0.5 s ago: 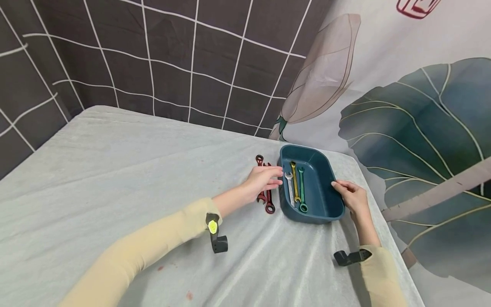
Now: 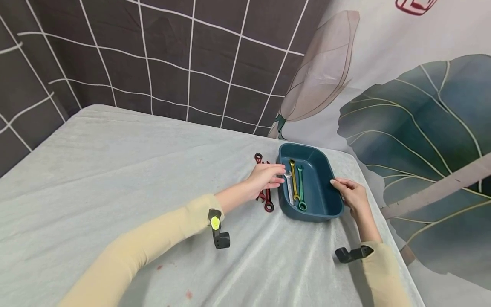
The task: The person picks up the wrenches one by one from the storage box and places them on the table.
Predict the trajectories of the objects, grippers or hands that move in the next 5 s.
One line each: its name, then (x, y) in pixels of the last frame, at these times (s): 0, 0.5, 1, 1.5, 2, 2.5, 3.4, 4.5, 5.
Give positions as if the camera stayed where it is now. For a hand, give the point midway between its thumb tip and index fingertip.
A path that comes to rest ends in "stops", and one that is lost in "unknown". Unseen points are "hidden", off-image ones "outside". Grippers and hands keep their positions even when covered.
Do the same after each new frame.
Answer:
left hand: (289, 169) (294, 167) (298, 169) (302, 171) (307, 173) (313, 174) (319, 173) (316, 174) (311, 172)

